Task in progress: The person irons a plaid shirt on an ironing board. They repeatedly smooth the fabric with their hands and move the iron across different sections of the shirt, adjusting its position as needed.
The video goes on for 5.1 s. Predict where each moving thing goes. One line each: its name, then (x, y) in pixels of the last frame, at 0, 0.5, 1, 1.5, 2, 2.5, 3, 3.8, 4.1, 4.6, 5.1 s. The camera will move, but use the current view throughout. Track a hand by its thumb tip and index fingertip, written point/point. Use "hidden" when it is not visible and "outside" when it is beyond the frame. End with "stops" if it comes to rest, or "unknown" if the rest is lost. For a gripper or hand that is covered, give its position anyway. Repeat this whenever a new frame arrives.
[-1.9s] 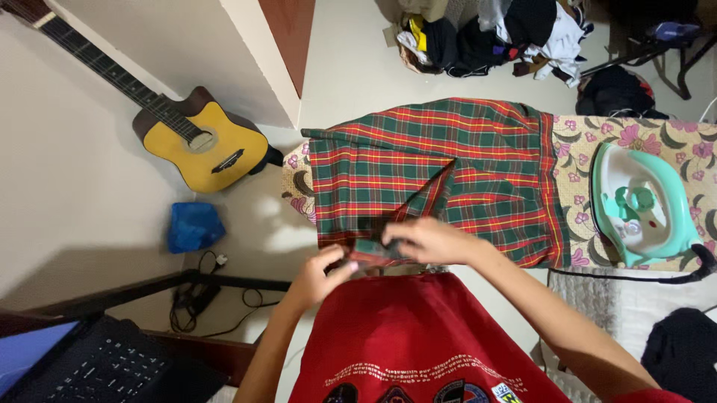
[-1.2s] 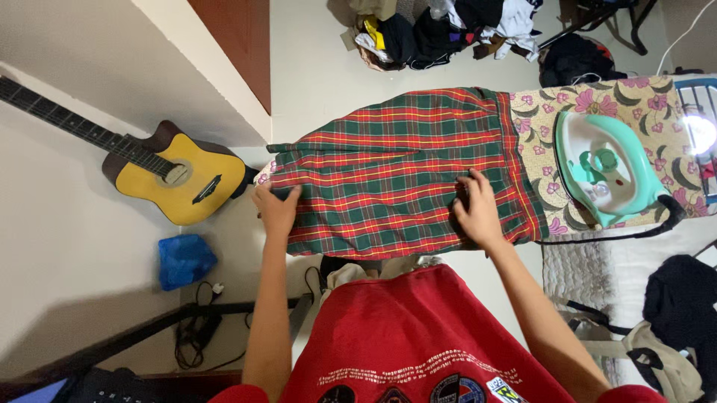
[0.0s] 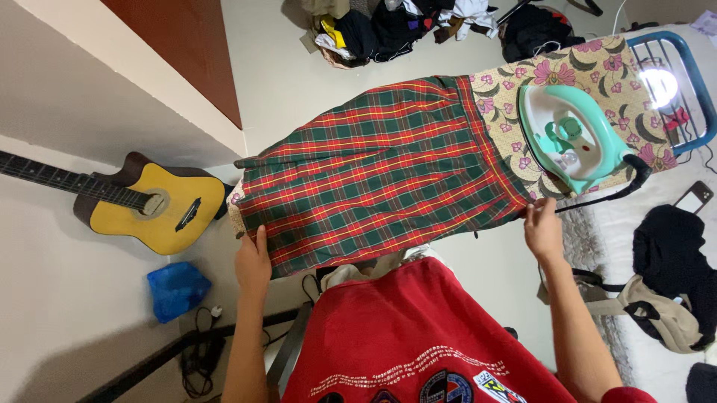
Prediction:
mint green and white iron: (574, 137) (574, 137) (574, 137) (574, 137) (574, 137) (554, 138) (555, 131) (445, 169) (420, 177) (445, 170) (394, 179)
left hand: (263, 228)/(258, 242) (349, 203)/(331, 182) (354, 202)/(339, 175) (297, 221)/(268, 206) (374, 208)/(360, 181) (368, 208)/(353, 181) (369, 208)/(354, 183) (299, 215)/(286, 194) (292, 218)/(280, 197) (272, 228)/(258, 208) (270, 228)/(252, 210)
right hand: (527, 205)/(535, 205) (479, 125)/(485, 123) (396, 206)/(396, 176) (470, 184)/(488, 160) (508, 156)/(514, 132) (551, 136)/(576, 130) (541, 87)/(563, 114) (400, 167)/(440, 169) (375, 183)/(408, 175) (404, 167)/(438, 160) (346, 182)/(381, 176)

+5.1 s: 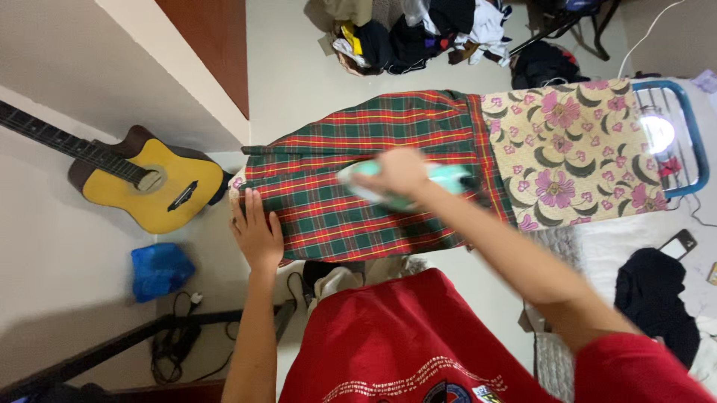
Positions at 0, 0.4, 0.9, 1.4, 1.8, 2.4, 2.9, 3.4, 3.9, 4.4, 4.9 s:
mint green and white iron: (403, 184) (428, 182) (357, 192) (330, 184) (367, 171) (348, 160) (299, 168) (289, 173) (423, 192) (327, 201) (464, 188)
left hand: (271, 214)/(256, 193) (277, 217)/(259, 197) (238, 217)/(234, 209) (242, 184)/(246, 183) (249, 162)/(250, 162) (241, 195)/(243, 202) (244, 223)/(255, 217) (258, 221)/(269, 219) (256, 223)/(268, 227) (252, 227)/(262, 233) (337, 207)/(326, 180)
right hand: (356, 179)/(390, 179) (385, 182)/(419, 179) (317, 181)/(353, 183) (289, 163)/(323, 171) (325, 147)/(361, 151) (307, 142)/(343, 144) (254, 153)/(288, 148) (242, 162)/(275, 156) (388, 192)/(408, 171) (275, 199)/(307, 197) (428, 193)/(450, 173)

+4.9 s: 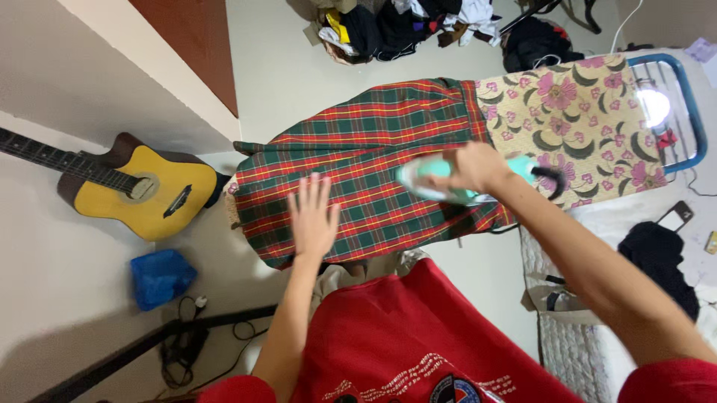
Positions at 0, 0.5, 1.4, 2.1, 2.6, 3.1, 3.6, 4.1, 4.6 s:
red and green plaid garment: (372, 174) (372, 174) (372, 174) (372, 174) (372, 174) (372, 174) (372, 174) (381, 172) (389, 169)
mint green and white iron: (465, 177) (324, 213) (319, 192) (475, 194) (475, 188) (466, 189) (457, 199) (408, 189) (446, 197)
left hand: (336, 202)/(324, 175) (239, 254)/(254, 246) (261, 240)/(239, 233) (326, 201)/(313, 176) (325, 198)/(313, 175) (320, 205)/(311, 180) (274, 210)/(251, 192) (248, 205)/(251, 188) (262, 189)/(245, 180)
right hand: (428, 184)/(449, 162) (285, 225)/(313, 210) (274, 177)/(309, 173) (431, 200)/(449, 185) (433, 188)/(452, 171) (433, 201)/(451, 181) (428, 215)/(437, 189) (369, 207)/(391, 191) (392, 212)/(415, 198)

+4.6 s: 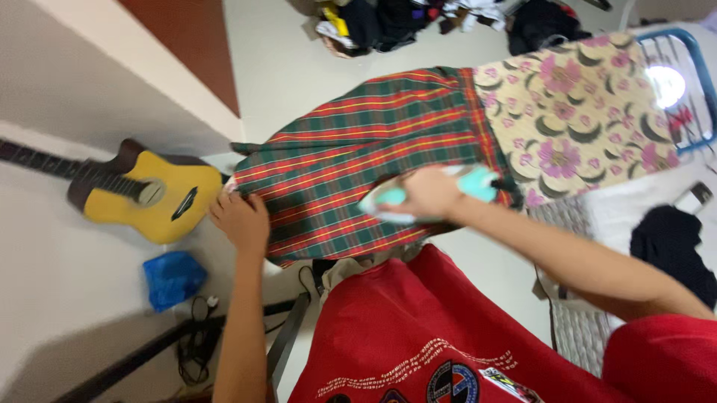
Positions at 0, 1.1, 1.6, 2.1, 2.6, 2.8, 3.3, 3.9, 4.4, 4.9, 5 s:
red and green plaid garment: (375, 168) (381, 162) (371, 175) (372, 171) (367, 154) (378, 155) (381, 171) (372, 164) stops
mint green and white iron: (429, 194) (564, 136) stops
left hand: (253, 196)/(236, 188) (296, 214)/(288, 208) (254, 166)/(251, 161) (247, 153)/(248, 155) (214, 21)/(232, 19) (252, 89)/(241, 97) (290, 191)/(273, 192) (299, 235)/(284, 223) (271, 229)/(262, 230) (248, 168)/(227, 169) (255, 161)/(232, 158)
right hand: (382, 211)/(407, 194) (450, 129)/(483, 96) (486, 114)/(479, 122) (461, 159)/(479, 162) (469, 152)/(473, 153) (463, 102)/(464, 99) (458, 67)/(453, 68) (487, 213)/(505, 212) (505, 200)/(515, 188) (422, 162)/(433, 131) (422, 161)/(434, 131)

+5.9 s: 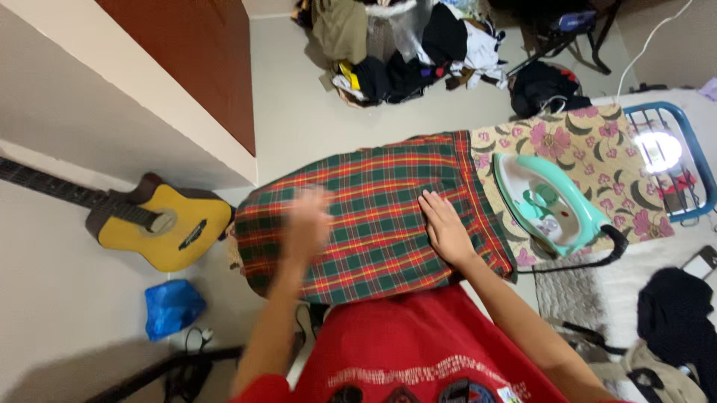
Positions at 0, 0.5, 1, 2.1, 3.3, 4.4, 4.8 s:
red and green plaid garment: (375, 222) (372, 220) (369, 217) (369, 220) (356, 223) (359, 215) (359, 213)
mint green and white iron: (549, 204) (533, 201) (400, 207) (442, 188) (392, 195) (358, 208) (413, 187)
left hand: (320, 217)/(324, 203) (257, 214)/(235, 201) (266, 223)/(250, 206) (256, 233)/(228, 222) (250, 234)/(225, 224) (240, 234)/(224, 220) (237, 235)/(224, 220)
right hand: (428, 219)/(419, 196) (523, 164)/(547, 184) (357, 209)/(396, 200) (422, 170)/(451, 172) (364, 177)/(399, 175) (319, 215)/(357, 201) (378, 193)/(415, 186)

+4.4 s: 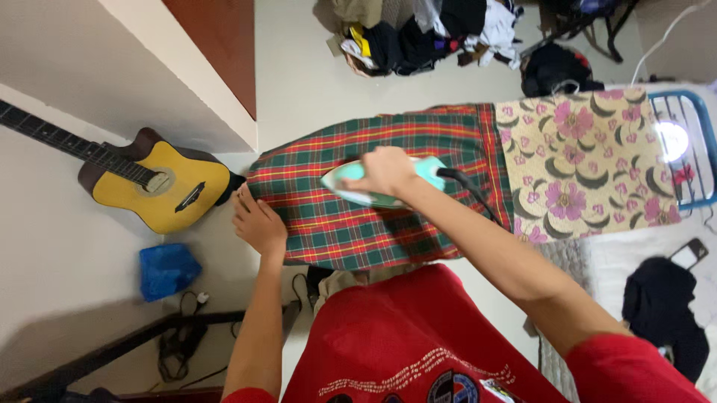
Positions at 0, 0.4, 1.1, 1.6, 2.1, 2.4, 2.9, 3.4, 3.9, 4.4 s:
mint green and white iron: (384, 181) (439, 166) (418, 186) (454, 178) (427, 176) (397, 165) (377, 196) (339, 191) (301, 172) (305, 207)
left hand: (259, 201)/(244, 186) (256, 202)/(244, 186) (258, 204)/(248, 189) (258, 203)/(248, 188) (257, 208)/(245, 193) (261, 209)/(248, 194) (253, 208)/(235, 201) (247, 212)/(245, 204) (299, 300)/(305, 298) (275, 290)/(274, 286)
right hand: (343, 186)/(381, 176) (403, 169)/(439, 166) (379, 191)/(413, 185) (427, 173)/(447, 161) (397, 178)/(420, 167) (360, 141)/(394, 144) (341, 204)/(361, 183) (303, 206)/(328, 184) (256, 180)/(292, 165) (259, 212)/(295, 200)

